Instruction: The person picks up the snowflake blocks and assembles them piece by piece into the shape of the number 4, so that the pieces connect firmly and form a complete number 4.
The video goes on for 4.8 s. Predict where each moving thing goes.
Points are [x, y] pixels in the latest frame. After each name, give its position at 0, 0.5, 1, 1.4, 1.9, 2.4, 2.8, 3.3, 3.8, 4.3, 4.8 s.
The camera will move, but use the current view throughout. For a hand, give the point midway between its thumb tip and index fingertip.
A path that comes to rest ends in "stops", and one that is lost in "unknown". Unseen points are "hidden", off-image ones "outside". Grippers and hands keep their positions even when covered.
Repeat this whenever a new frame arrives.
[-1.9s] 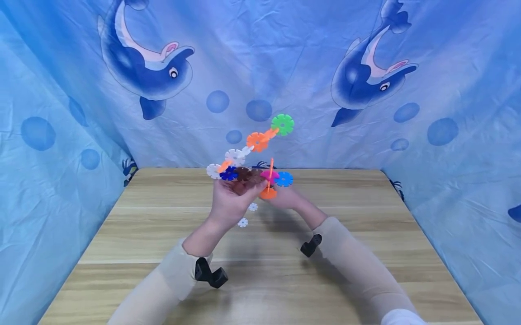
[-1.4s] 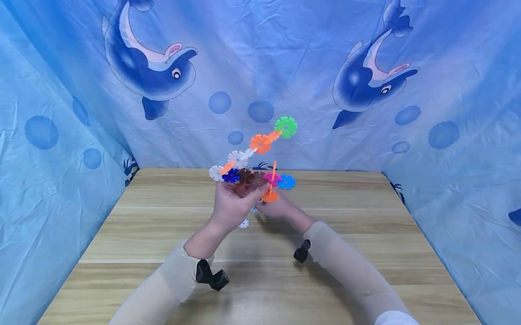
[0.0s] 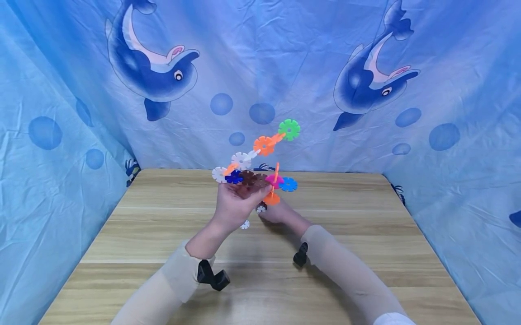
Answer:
multicolored snowflake block assembly: [248, 178] [246, 178] [246, 176] [242, 175] [240, 172] [243, 174] [241, 174] [240, 173] [239, 172] [241, 175] [246, 174]
white snowflake block: [261, 208] [269, 197] [280, 183] [291, 168] [296, 173] [295, 177] [293, 178] [291, 175] [293, 172] [295, 176] [299, 175]
right hand: [252, 209] [258, 194] [267, 174] [286, 164] [294, 170] [292, 173] [290, 176] [288, 173] [281, 168] [253, 189] [240, 216]

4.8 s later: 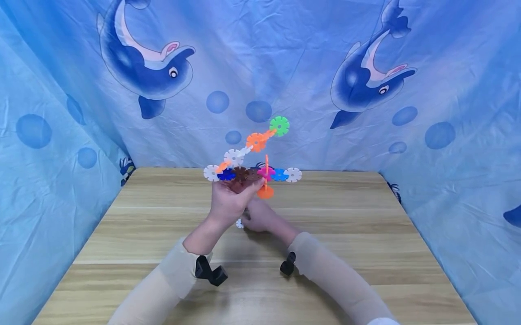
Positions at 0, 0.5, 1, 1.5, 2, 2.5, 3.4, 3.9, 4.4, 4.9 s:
multicolored snowflake block assembly: [241, 173] [240, 174] [241, 174] [238, 175] [244, 173] [243, 176] [250, 181] [251, 182] [245, 172] [259, 184]
white snowflake block: [294, 174] [293, 175] [294, 176] [292, 177] [297, 176] [295, 178] [297, 186] [298, 189] [301, 187] [304, 184]
white snowflake block: [240, 223] [240, 223] [242, 221] [268, 208] [279, 192] [298, 161] [275, 163] [274, 169] [268, 150] [281, 162]
left hand: [251, 173] [252, 174] [252, 175] [252, 176] [256, 173] [254, 171] [261, 180] [262, 180] [250, 171] [236, 177]
right hand: [236, 216] [233, 219] [235, 221] [262, 213] [293, 178] [295, 157] [278, 159] [274, 166] [279, 174] [290, 185]

